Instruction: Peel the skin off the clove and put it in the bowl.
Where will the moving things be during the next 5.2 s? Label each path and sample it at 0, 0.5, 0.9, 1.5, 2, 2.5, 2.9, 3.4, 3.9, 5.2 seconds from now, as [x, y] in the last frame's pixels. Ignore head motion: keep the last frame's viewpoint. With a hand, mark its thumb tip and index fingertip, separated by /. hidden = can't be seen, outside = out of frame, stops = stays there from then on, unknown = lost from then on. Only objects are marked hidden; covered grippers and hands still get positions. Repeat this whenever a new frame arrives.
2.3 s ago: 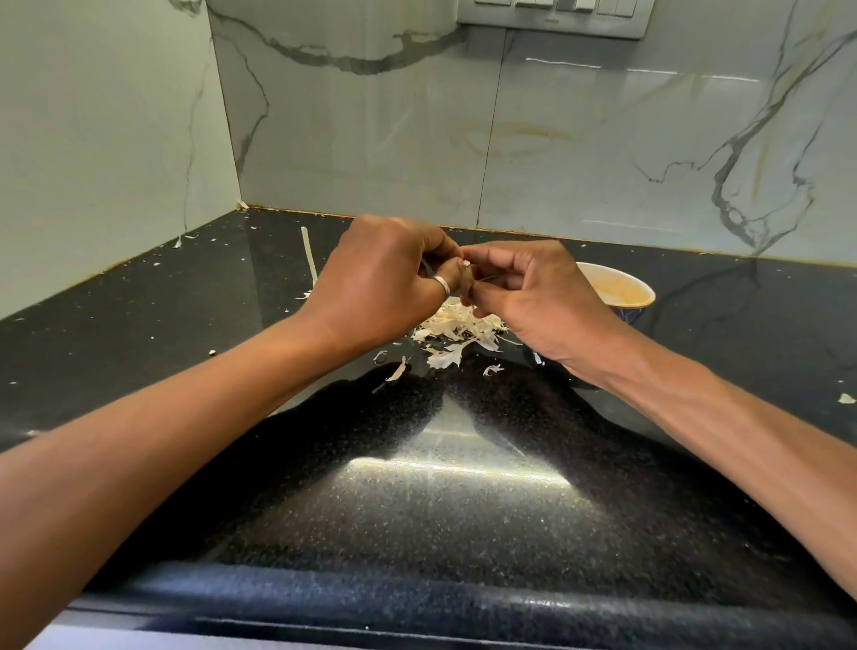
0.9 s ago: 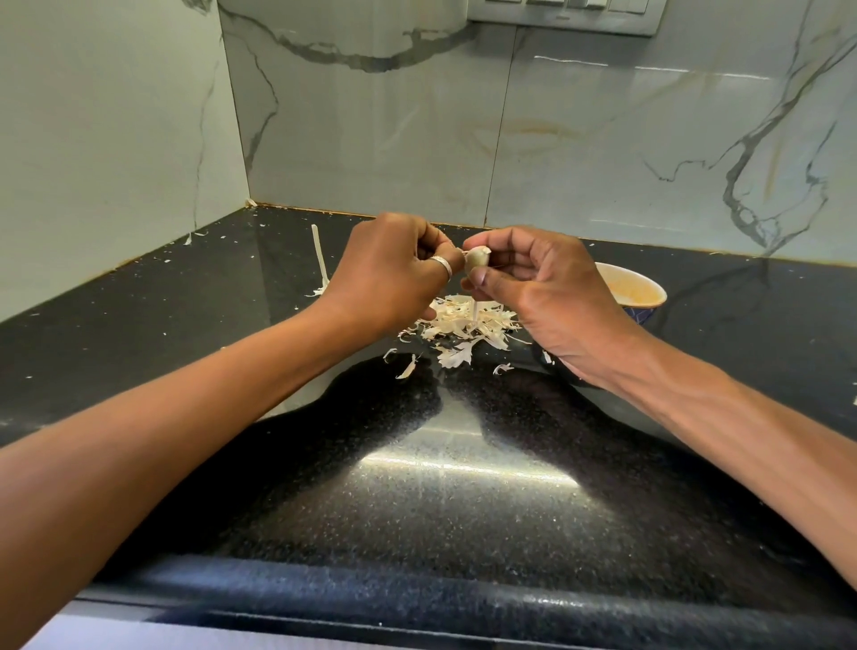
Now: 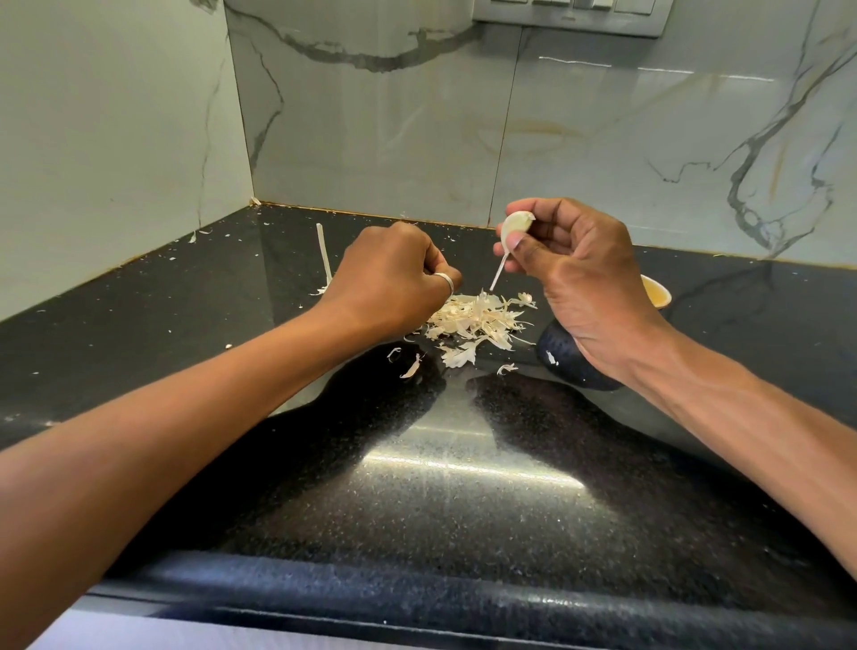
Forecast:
garlic clove: [516, 227] [502, 238] [500, 242] [491, 249] [484, 258] [484, 263] [487, 257] [488, 259] [483, 271] [487, 259]
left hand: [450, 268]/[446, 289] [442, 268]/[456, 266] [447, 254]/[466, 267] [472, 247]/[476, 245] [484, 246]/[481, 244] [477, 253]/[476, 253] [476, 256]/[475, 244] [477, 263]/[482, 246] [473, 265]/[479, 257] [466, 263]/[477, 252]
right hand: [510, 240]/[508, 213] [496, 254]/[495, 227] [495, 256]/[491, 231] [486, 266]/[482, 237] [476, 275]/[471, 244] [475, 279]/[467, 250] [483, 279]/[472, 247] [483, 280]/[471, 256] [483, 286]/[464, 277] [482, 272]/[467, 264]

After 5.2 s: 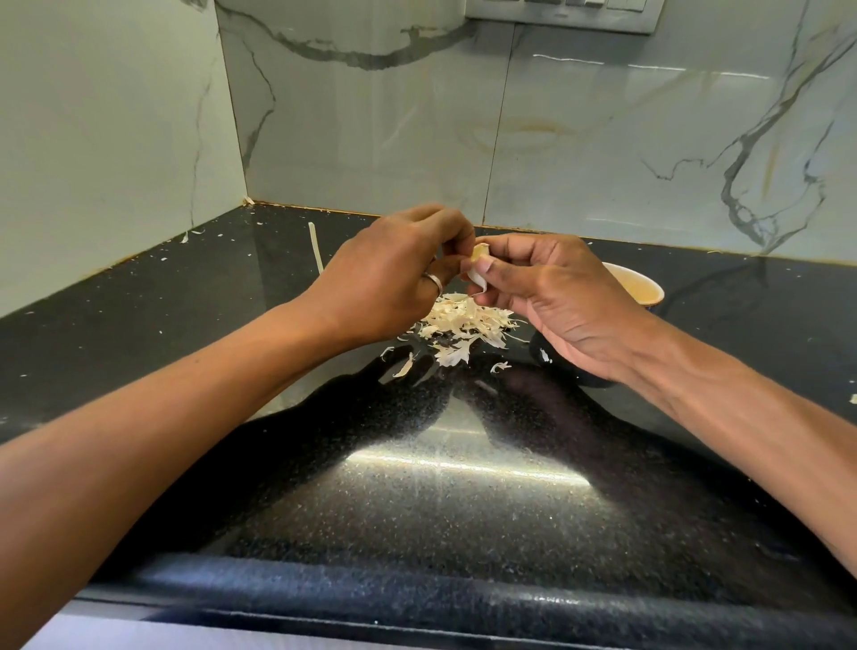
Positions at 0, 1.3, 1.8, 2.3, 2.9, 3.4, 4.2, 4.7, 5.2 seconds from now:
left hand: [459, 262]/[469, 251] [464, 261]/[466, 269] [458, 253]/[458, 267] [456, 254]/[464, 264] [449, 255]/[460, 263] [442, 255]/[452, 255] [483, 256]/[481, 259] [478, 260]/[471, 270] [478, 252]/[465, 277]
right hand: [475, 270]/[460, 262] [482, 266]/[487, 238] [477, 267]/[477, 249] [487, 259]/[479, 244] [491, 266]/[477, 252] [500, 248]/[483, 237] [494, 253]/[476, 236] [488, 259]/[480, 241] [486, 257]/[480, 237]

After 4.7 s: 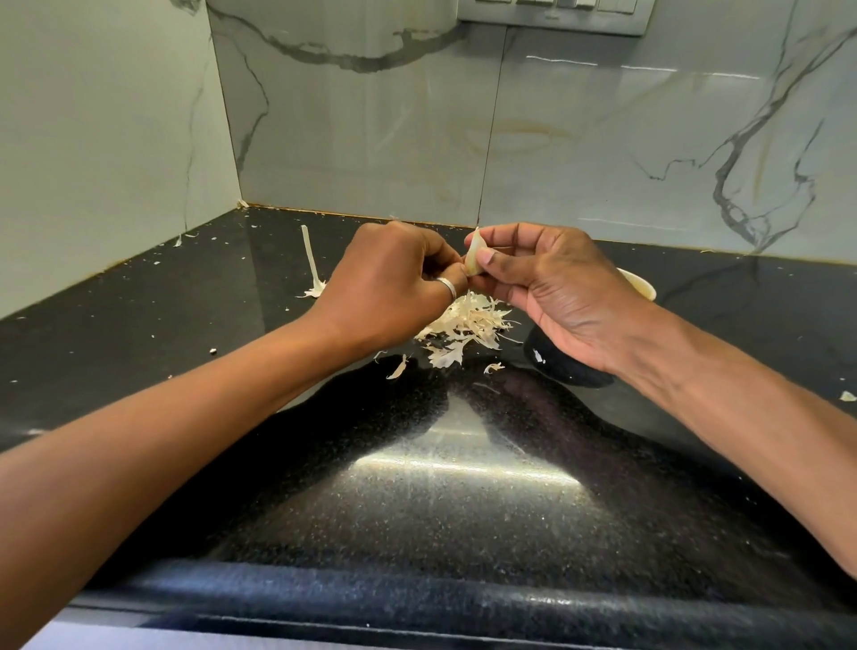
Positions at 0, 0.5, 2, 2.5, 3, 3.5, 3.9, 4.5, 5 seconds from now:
left hand: [470, 262]/[464, 272] [471, 254]/[458, 278] [462, 259]/[450, 304] [468, 261]/[465, 312] [466, 245]/[464, 301] [460, 266]/[470, 308] [466, 261]/[462, 310] [462, 267]/[463, 271] [461, 262]/[462, 283]
right hand: [481, 260]/[472, 243] [478, 259]/[472, 239] [465, 265]/[459, 254] [466, 266]/[453, 258] [470, 252]/[453, 252] [472, 255]/[456, 250] [466, 259]/[447, 260] [490, 252]/[469, 244] [475, 255]/[459, 248]

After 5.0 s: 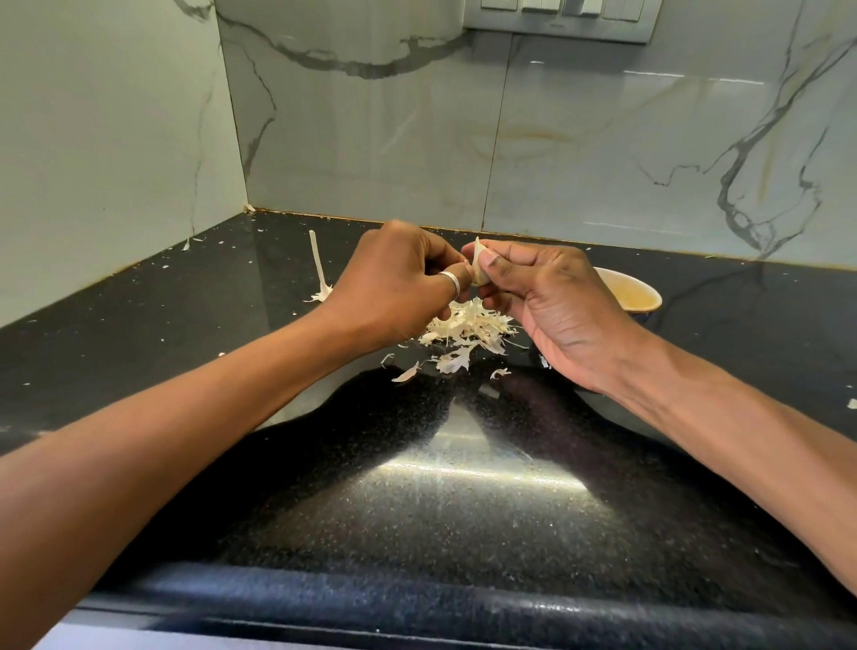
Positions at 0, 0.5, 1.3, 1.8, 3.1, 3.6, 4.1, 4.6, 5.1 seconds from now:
left hand: [467, 268]/[468, 289] [459, 271]/[469, 288] [456, 274]/[467, 290] [453, 272]/[462, 292] [475, 257]/[461, 282] [456, 266]/[455, 281] [444, 251]/[450, 267] [440, 250]/[450, 248] [471, 260]/[469, 252]
right hand: [481, 261]/[465, 254] [480, 263]/[462, 250] [477, 266]/[460, 249] [474, 269]/[458, 253] [468, 273]/[453, 265] [471, 274]/[470, 265] [488, 265]/[475, 250] [494, 263]/[474, 245] [483, 267]/[472, 268]

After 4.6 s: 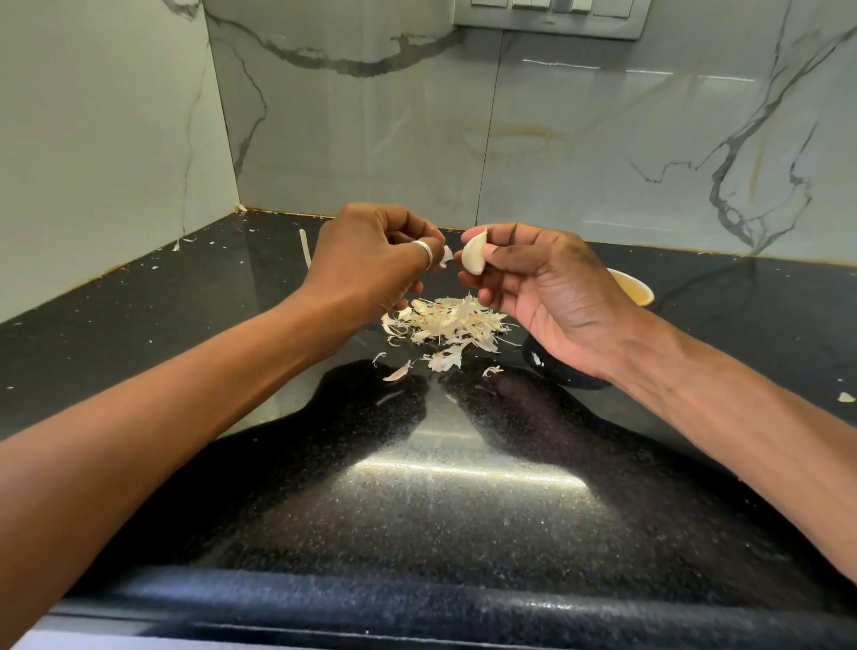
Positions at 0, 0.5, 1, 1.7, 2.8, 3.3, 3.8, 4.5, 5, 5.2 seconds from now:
garlic clove: [474, 253] [468, 270] [465, 256] [459, 264] [463, 273] [465, 265] [465, 263] [462, 266] stops
left hand: [432, 248]/[442, 246] [462, 257]/[460, 250] [469, 273]/[474, 256] [465, 277]/[477, 259] [470, 282]/[480, 275] [469, 269]/[474, 292] [467, 265]/[473, 277] [467, 271]/[473, 271] [466, 276]/[471, 260] [460, 266]/[467, 253]
right hand: [486, 261]/[465, 243] [475, 264]/[464, 265] [472, 269]/[465, 236] [469, 276]/[479, 253] [474, 279]/[481, 274] [473, 265]/[485, 268] [469, 269]/[483, 266] [474, 270]/[482, 269] [468, 265]/[474, 244] [469, 265]/[473, 245]

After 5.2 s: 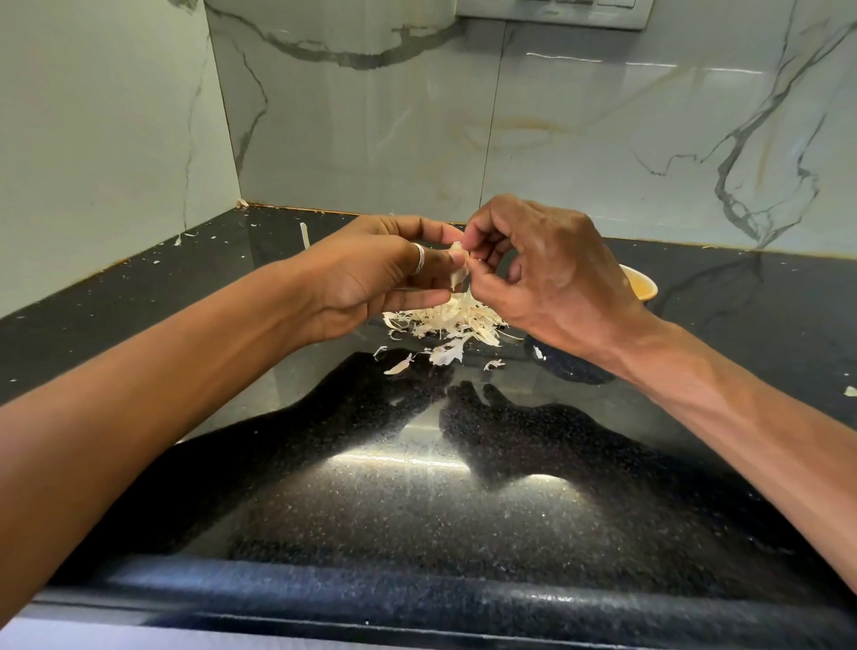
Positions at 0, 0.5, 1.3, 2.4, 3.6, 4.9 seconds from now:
garlic clove: [458, 261] [444, 241] [443, 227] [456, 254] [458, 267] [459, 277]
left hand: [461, 260]/[468, 246] [445, 240]/[449, 225] [444, 224]/[450, 208] [461, 260]/[467, 256] [459, 270]/[465, 267] [462, 279]/[464, 278]
right hand: [471, 258]/[475, 238] [475, 260]/[472, 245] [470, 265]/[474, 268] [467, 263]/[477, 249] [466, 276]/[472, 261] [467, 281]/[477, 278]

